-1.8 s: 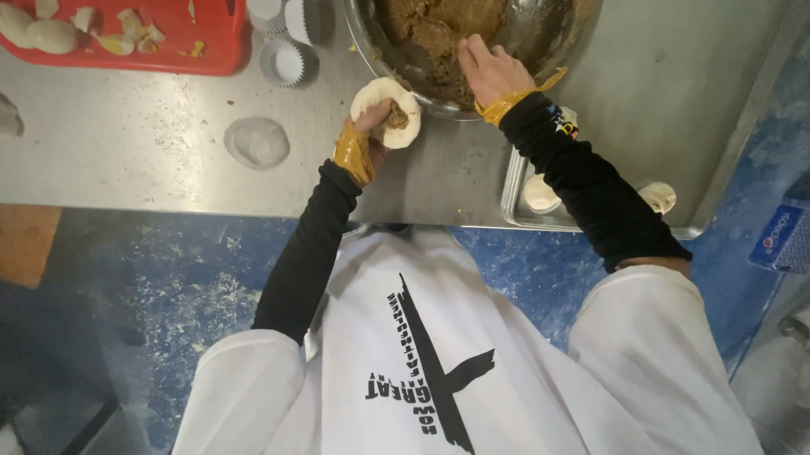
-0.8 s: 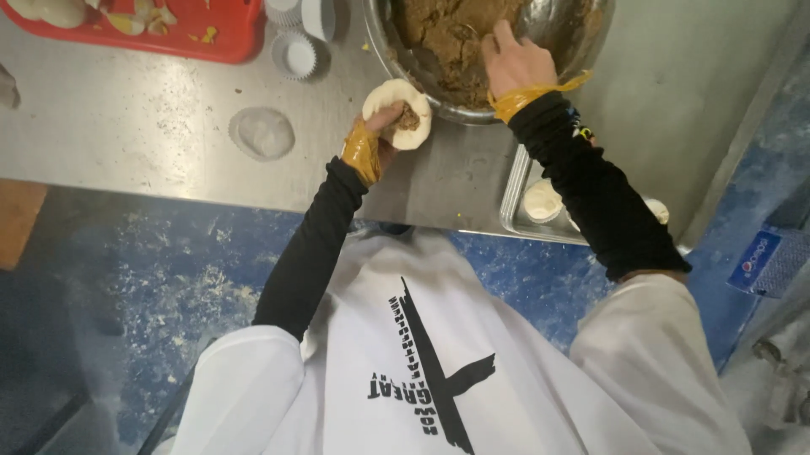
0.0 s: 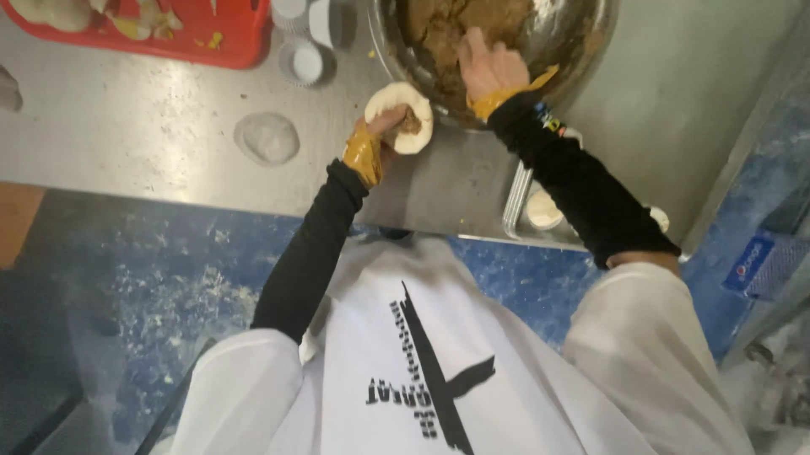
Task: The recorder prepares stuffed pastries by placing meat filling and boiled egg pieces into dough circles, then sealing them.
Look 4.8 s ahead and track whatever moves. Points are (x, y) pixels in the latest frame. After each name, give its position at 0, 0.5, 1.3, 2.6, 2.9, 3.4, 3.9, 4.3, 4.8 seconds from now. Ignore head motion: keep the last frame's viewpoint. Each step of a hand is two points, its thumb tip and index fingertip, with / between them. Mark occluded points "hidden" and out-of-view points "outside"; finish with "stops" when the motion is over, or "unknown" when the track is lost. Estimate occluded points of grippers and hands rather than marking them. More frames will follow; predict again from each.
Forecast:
stuffed white dough bun: (399, 118) (400, 110) (391, 103) (426, 39) (416, 62) (382, 127) (333, 181) (245, 200) (204, 202)
metal spoon: (473, 37) (480, 37) (449, 48) (480, 44) (475, 66) (472, 56) (471, 83) stops
left hand: (397, 106)/(405, 95) (399, 105)/(408, 94) (391, 97)/(400, 87) (408, 41)/(421, 21) (397, 57)/(415, 42) (360, 118)/(392, 96) (325, 179)/(339, 143) (240, 198)/(267, 167) (213, 223)/(216, 177)
right hand: (477, 56)/(472, 36) (513, 60)/(507, 36) (474, 52)/(465, 46) (520, 104)/(508, 65) (514, 118)/(497, 81) (487, 82)/(478, 60) (362, 201)/(363, 173) (266, 206)/(264, 196) (231, 195)/(225, 174)

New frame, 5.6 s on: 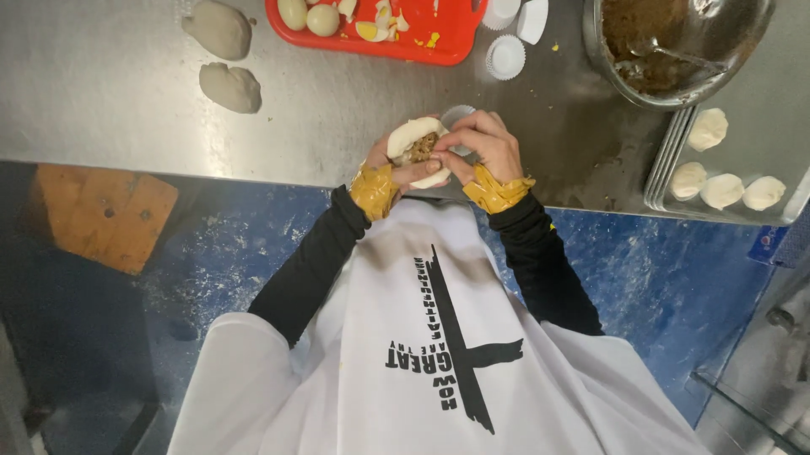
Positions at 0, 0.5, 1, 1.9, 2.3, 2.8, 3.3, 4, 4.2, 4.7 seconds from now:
stuffed white dough bun: (420, 152) (391, 160) (364, 149) (380, 104) (400, 104) (401, 103) (401, 94) (408, 98) (418, 101) (423, 105)
boiled egg wedge: (371, 32) (371, 32) (399, 18) (406, 36) (411, 89) (402, 98) (404, 91) (402, 92) (413, 94) (416, 95)
left hand: (432, 166)/(436, 123) (391, 165)/(404, 128) (363, 142)/(369, 116) (357, 83)/(382, 79) (389, 90)/(408, 77) (394, 104)/(412, 74) (392, 85)/(411, 72) (412, 95)/(422, 71) (418, 101)/(427, 66) (427, 103)/(433, 75)
right hand: (439, 155)/(442, 144) (448, 72)/(446, 59) (397, 23)/(417, 8) (415, 39)/(423, 24) (415, 97)/(411, 79) (420, 94)/(418, 79) (420, 109)/(416, 96) (450, 105)/(447, 68) (457, 116)/(454, 79) (455, 120)/(454, 91)

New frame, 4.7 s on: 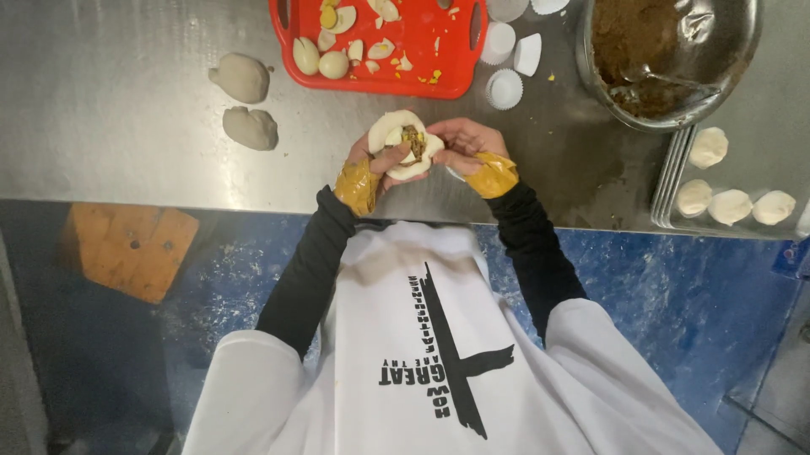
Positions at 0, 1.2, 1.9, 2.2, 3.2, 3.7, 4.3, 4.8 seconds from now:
stuffed white dough bun: (404, 144) (409, 153) (420, 111) (413, 127) (402, 143) (414, 151) (470, 167) (525, 183)
boiled egg wedge: (395, 136) (414, 165) (414, 107) hidden hidden hidden hidden hidden
left hand: (405, 144)/(411, 117) (417, 150)/(422, 124) (413, 126)/(408, 100) (407, 126)/(402, 103) (394, 140)/(408, 119) (374, 119)/(416, 126) (448, 111)/(481, 148) (516, 152)/(524, 156)
right hand: (436, 155)/(434, 129) (430, 149)/(423, 124) (437, 136)/(444, 118) (432, 143)/(441, 127) (420, 147)/(419, 129) (425, 162)/(434, 145) (483, 176)/(490, 162) (538, 190)/(548, 181)

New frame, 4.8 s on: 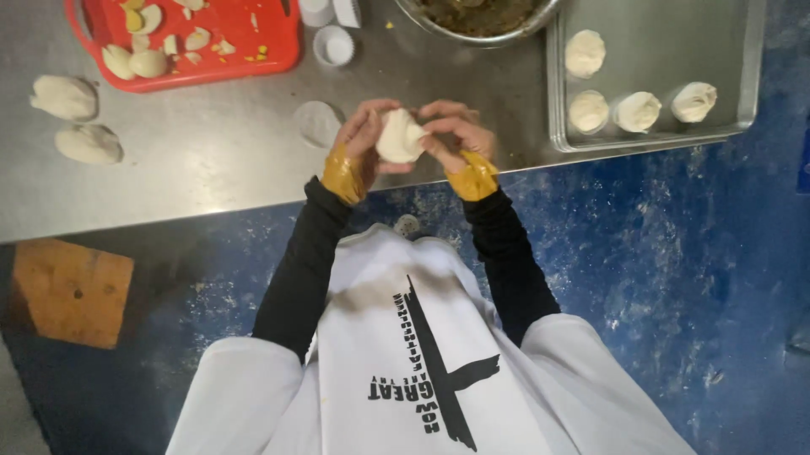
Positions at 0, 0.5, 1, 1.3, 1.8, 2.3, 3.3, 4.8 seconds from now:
stuffed white dough bun: (400, 136) (395, 155) (389, 152) (363, 164) (348, 130) (369, 162) (720, 69) (688, 58)
flattened white paper liner: (318, 124) (318, 124) (318, 124) (318, 124) (318, 124) (365, 162) hidden hidden
white dough ball: (89, 143) (89, 143) (89, 143) (89, 143) (89, 143) (89, 143) hidden (278, 173)
left hand: (370, 106)/(399, 107) (374, 105)/(409, 124) (335, 145)/(356, 121) (372, 151)/(359, 131) (273, 159)/(274, 138) (341, 135)/(378, 138) (538, 118)/(520, 110) (276, 166)/(275, 162)
right hand: (415, 139)/(420, 126) (391, 152)/(406, 128) (408, 139)/(388, 129) (387, 153)/(366, 153) (360, 137)/(350, 107) (361, 180)/(376, 129) (682, 85)/(710, 76) (434, 83)/(446, 62)

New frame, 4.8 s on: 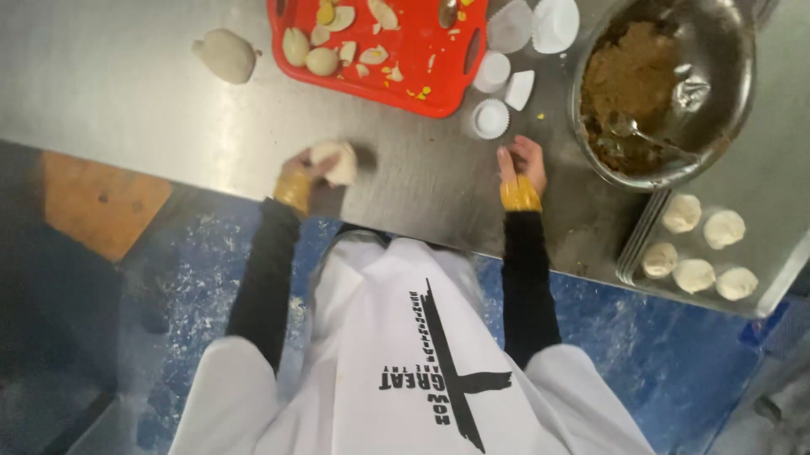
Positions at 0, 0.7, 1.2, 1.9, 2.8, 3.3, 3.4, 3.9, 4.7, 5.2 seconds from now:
white fluted paper cup liner: (490, 119) (454, 178) (462, 192) (470, 198) (482, 210) (474, 195) (468, 193) (462, 168) (468, 165) (459, 166)
left hand: (331, 153)/(328, 147) (443, 179)/(434, 152) (431, 179)/(439, 180) (437, 191)/(451, 180) (444, 185)/(458, 180) (453, 191)/(451, 170) (450, 186)/(446, 166) (440, 161)/(445, 132) (443, 184)/(458, 152) (439, 186)/(455, 145)
right hand: (501, 151)/(518, 139) (464, 176)/(472, 168) (476, 193)/(481, 194) (478, 197)/(473, 188) (468, 214)/(474, 187) (480, 208)/(494, 194) (475, 205)/(485, 192) (460, 172)/(460, 165) (454, 180)/(450, 168) (443, 169)/(458, 143)

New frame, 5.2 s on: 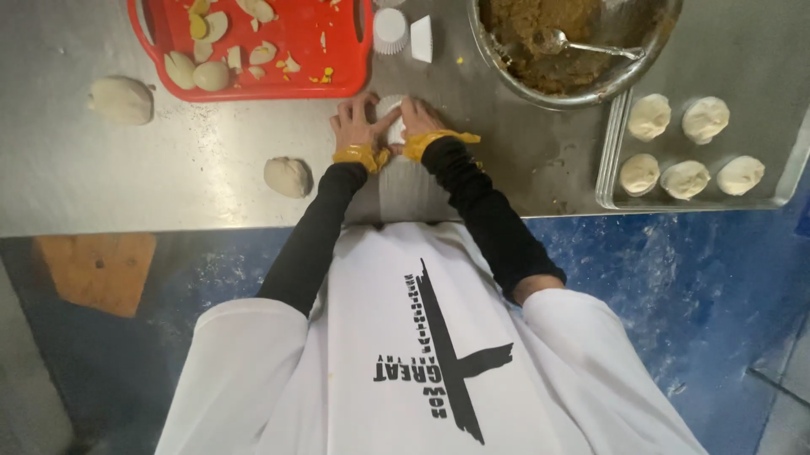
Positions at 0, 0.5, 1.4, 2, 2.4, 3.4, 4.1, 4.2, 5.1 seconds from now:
white dough ball: (287, 177) (287, 177) (262, 181) (291, 181) (339, 194) (416, 216) (394, 225) (400, 218) (419, 214)
white fluted paper cup liner: (399, 123) (391, 125) (355, 143) stops
left hand: (398, 151)/(396, 104) (370, 127)/(350, 96) (299, 171)/(292, 158) (316, 166)/(335, 155) (334, 174)/(374, 162) (391, 204)/(419, 178) (403, 209)/(416, 188) (404, 207)/(418, 191) (415, 192)/(431, 180)
right hand: (400, 132)/(406, 100) (409, 133)/(409, 122) (303, 182)/(303, 148) (344, 159)/(353, 133) (360, 255)/(355, 192) (416, 292)/(401, 199) (393, 255)/(406, 173) (395, 239)/(411, 166) (442, 196)/(463, 177)

